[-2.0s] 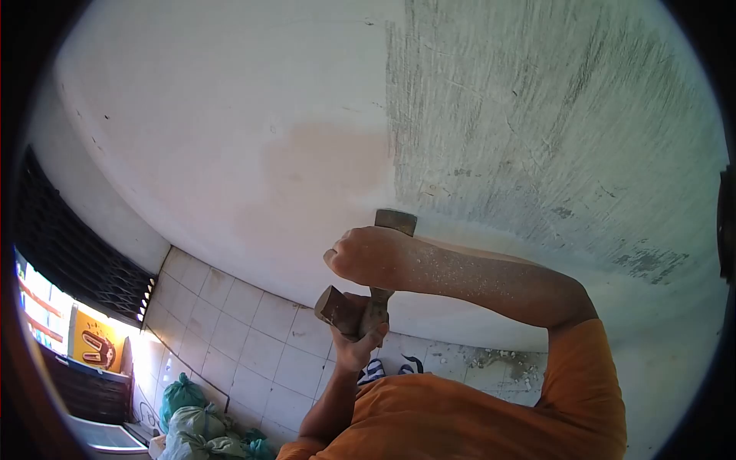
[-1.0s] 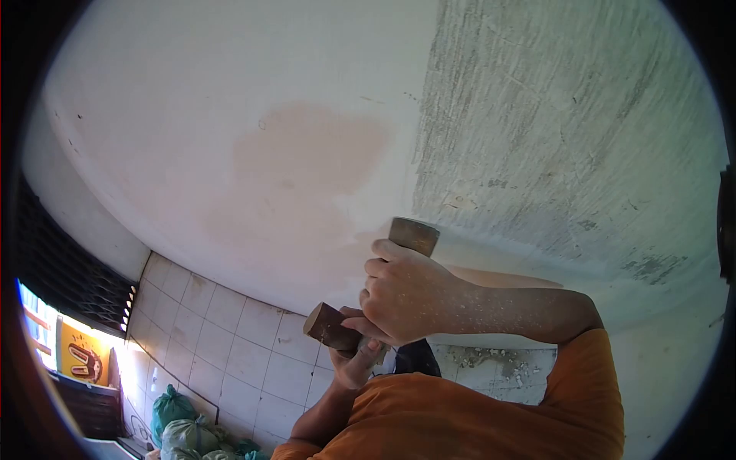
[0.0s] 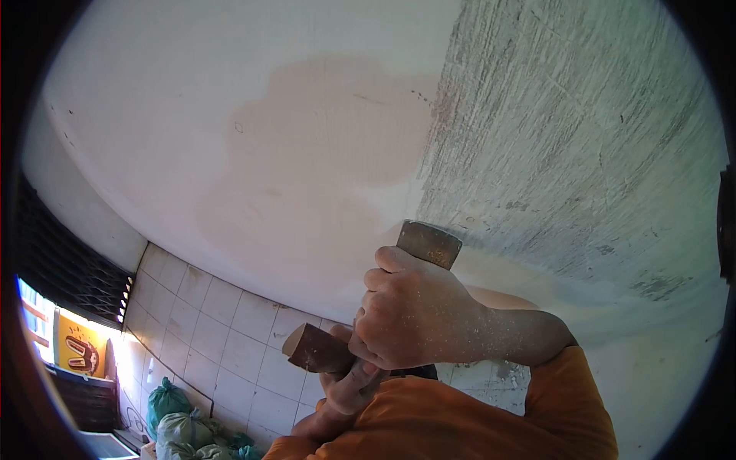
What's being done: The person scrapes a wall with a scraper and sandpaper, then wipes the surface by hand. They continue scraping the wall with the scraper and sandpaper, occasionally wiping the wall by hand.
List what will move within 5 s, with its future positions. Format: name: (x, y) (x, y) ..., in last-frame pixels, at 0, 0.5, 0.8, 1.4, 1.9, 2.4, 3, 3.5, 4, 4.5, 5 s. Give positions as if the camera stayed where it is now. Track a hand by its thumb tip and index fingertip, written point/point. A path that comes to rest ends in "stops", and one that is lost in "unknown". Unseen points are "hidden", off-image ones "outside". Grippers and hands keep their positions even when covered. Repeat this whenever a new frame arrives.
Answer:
metal scraper with pale handle: (428, 247) (426, 256) (433, 238) (431, 238) (439, 221) (427, 249) (419, 244) (426, 226) (433, 217) (438, 220) (424, 241)
folded brown sandpaper: (317, 351) (312, 349) (313, 338) (308, 342) (295, 339) (314, 339) (308, 341) (294, 335) (292, 332) (298, 337) (306, 341)
left hand: (371, 356)/(360, 340) (361, 361)/(353, 340) (358, 356)/(353, 339) (354, 356)/(348, 340) (348, 358)/(343, 340) (355, 356)/(352, 341) (349, 360)/(348, 342) (338, 360)/(338, 340) (335, 350)/(344, 337) (336, 352)/(347, 335) (346, 355)/(352, 341)
right hand: (377, 335)/(411, 333) (366, 335)/(403, 337) (365, 326)/(397, 324) (358, 325)/(398, 325) (352, 320)/(396, 323) (365, 334)/(393, 324) (357, 335)/(389, 326) (353, 328)/(386, 320) (351, 331)/(386, 318) (360, 327)/(393, 322) (358, 333)/(387, 324)

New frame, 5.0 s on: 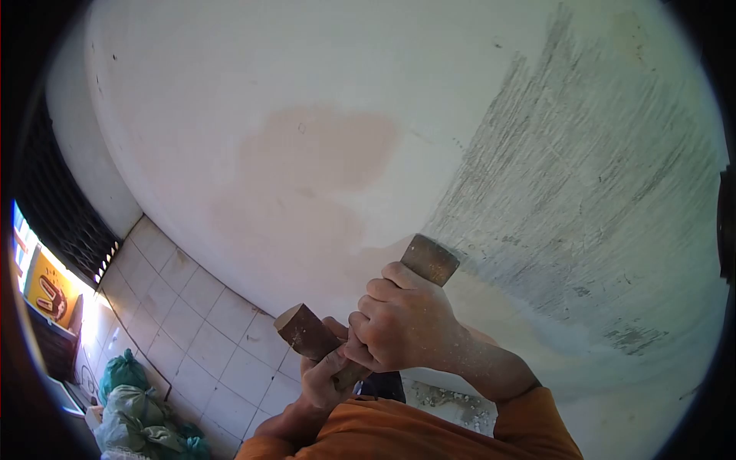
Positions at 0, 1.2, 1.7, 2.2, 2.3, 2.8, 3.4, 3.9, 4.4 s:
metal scraper with pale handle: (429, 262) (430, 250) (432, 243) (438, 240) (454, 217) (458, 216) (453, 215) (455, 213) (484, 179)
folded brown sandpaper: (306, 332) (291, 327) (294, 323) (298, 320) (291, 307) (299, 311) (295, 334) (304, 320) (294, 300)
left hand: (341, 351)/(347, 340) (327, 349)/(334, 338) (332, 344)/(335, 328) (333, 337)/(342, 327) (333, 341)/(339, 326) (346, 341)/(347, 319) (345, 352)/(350, 334) (348, 338)/(353, 323) (345, 332)/(358, 310)
right hand: (357, 332)/(384, 329) (349, 331)/(377, 327) (355, 319)/(384, 321) (359, 317)/(384, 318) (357, 305)/(388, 307) (369, 309)/(399, 309) (372, 320)/(409, 321) (375, 318)/(406, 313) (382, 299)/(421, 291)

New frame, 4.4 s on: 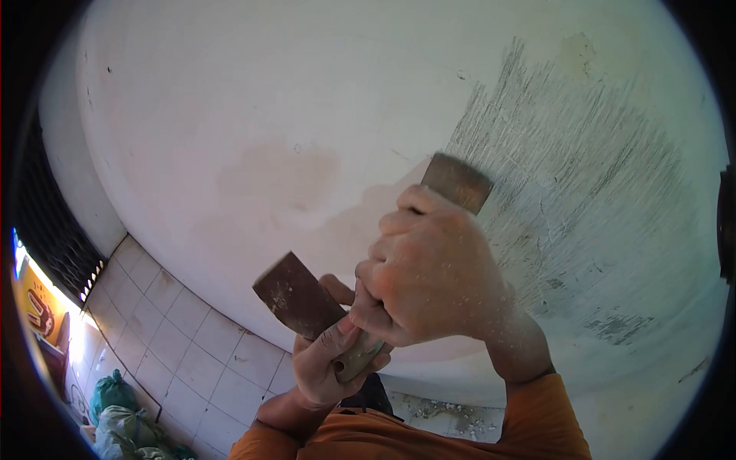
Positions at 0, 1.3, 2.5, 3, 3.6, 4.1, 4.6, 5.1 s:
metal scraper with pale handle: (454, 187) (474, 146) (460, 159) (420, 237) (450, 212) (466, 177) (459, 175) (459, 183)
folded brown sandpaper: (297, 297) (294, 274) (301, 284) (307, 323) (316, 300) (312, 287) stops
left hand: (344, 322)/(353, 304) (346, 305)/(359, 272) (355, 300)/(359, 276) (353, 349)/(349, 319) (360, 328)/(364, 309) (366, 322)/(368, 296) (347, 327)/(369, 286) (354, 320)/(366, 299)
right hand: (374, 293)/(406, 286) (390, 262)/(421, 265) (377, 267)/(410, 265) (358, 315)/(377, 301) (377, 291)/(404, 285) (387, 270)/(411, 266) (384, 276)/(407, 273) (387, 277)/(405, 273)

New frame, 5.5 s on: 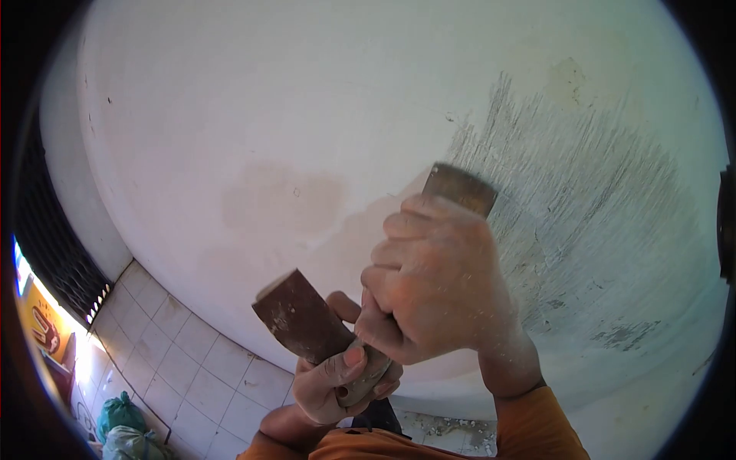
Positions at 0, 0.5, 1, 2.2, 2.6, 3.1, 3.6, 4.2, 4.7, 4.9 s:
metal scraper with pale handle: (459, 193) (460, 190) (458, 193) (467, 169) (485, 144) (426, 249) (397, 322) (419, 309) stops
folded brown sandpaper: (301, 317) (306, 318) (308, 318) (304, 306) (300, 291) (314, 342) (328, 385) (337, 371) stops
left hand: (353, 353)/(358, 319) (361, 353)/(368, 325) (357, 353)/(362, 329) (327, 334)/(386, 318) (328, 325)/(386, 310) (346, 366)/(363, 346) (356, 398)/(360, 387) (365, 387)/(369, 363) (366, 383)/(371, 367) (365, 383)/(373, 369)
right hand: (383, 302)/(403, 295) (394, 302)/(415, 296) (389, 303)/(412, 299) (393, 287)/(409, 283) (400, 276)/(421, 275) (366, 336)/(391, 329) (363, 384)/(384, 374) (371, 361)/(390, 358) stops

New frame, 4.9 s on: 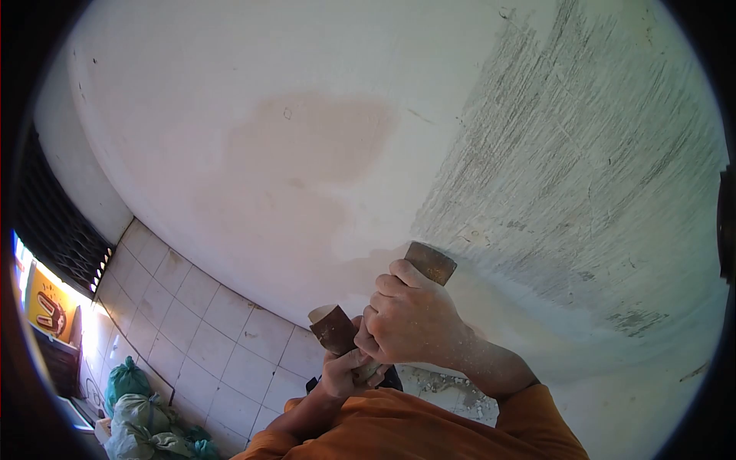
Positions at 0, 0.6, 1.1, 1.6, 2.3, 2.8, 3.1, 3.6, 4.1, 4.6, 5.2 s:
metal scraper with pale handle: (428, 266) (429, 264) (432, 268) (431, 265) (430, 265) (422, 261) (425, 252) (422, 261) (419, 263) (424, 254) (429, 245)
folded brown sandpaper: (333, 329) (331, 326) (333, 328) (332, 329) (337, 331) (328, 332) (326, 326) (324, 322) (321, 321) (319, 318) (314, 315)
left hand: (365, 351)/(375, 334) (359, 350)/(370, 332) (361, 355)/(373, 336) (360, 355)/(373, 336) (364, 357)/(378, 338) (358, 355)/(369, 334) (356, 350)/(369, 330) (348, 349)/(363, 327) (344, 348)/(359, 326) (345, 348)/(361, 329) (342, 343)/(361, 324)
right hand: (374, 327)/(396, 322) (369, 324)/(390, 321) (369, 325)/(389, 324) (370, 326)/(390, 324) (373, 328)/(393, 327) (365, 327)/(382, 323) (363, 321)/(381, 316) (359, 320)/(379, 319) (356, 320)/(376, 319) (359, 317)/(380, 317) (359, 313)/(381, 313)

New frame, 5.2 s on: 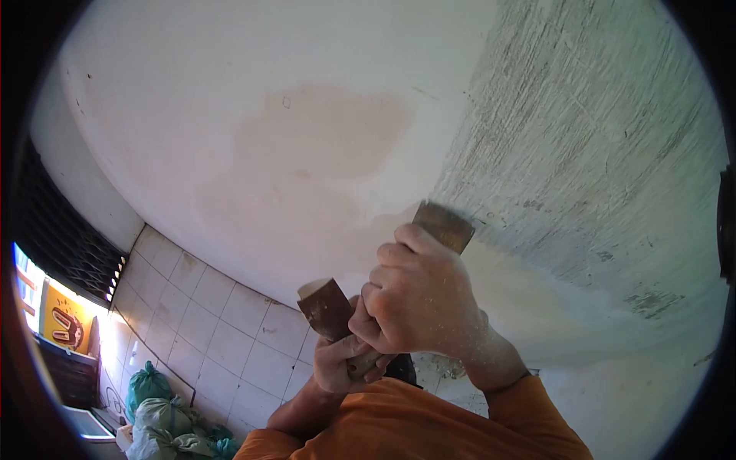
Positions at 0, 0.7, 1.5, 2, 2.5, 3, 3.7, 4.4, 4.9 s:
metal scraper with pale handle: (442, 229) (443, 216) (469, 172) (470, 174) (479, 156) (395, 373) (313, 406) (309, 375) (405, 370)
folded brown sandpaper: (327, 308) (319, 306) (316, 289) (322, 292) (324, 292) (355, 369) (281, 398) (274, 353) (339, 364)
left hand: (356, 335)/(375, 314) (353, 336)/(372, 313) (358, 327)/(381, 302) (360, 318)/(397, 308) (367, 329)/(399, 318) (375, 383)/(379, 385) (298, 413)/(302, 415) (285, 379)/(288, 374) (356, 378)/(359, 363)
right hand: (372, 304)/(395, 302) (370, 306)/(394, 302) (373, 292)/(397, 287) (383, 285)/(405, 277) (390, 274)/(419, 270) (388, 362)/(391, 356) outside (332, 450)/(329, 452) (383, 385)/(362, 349)

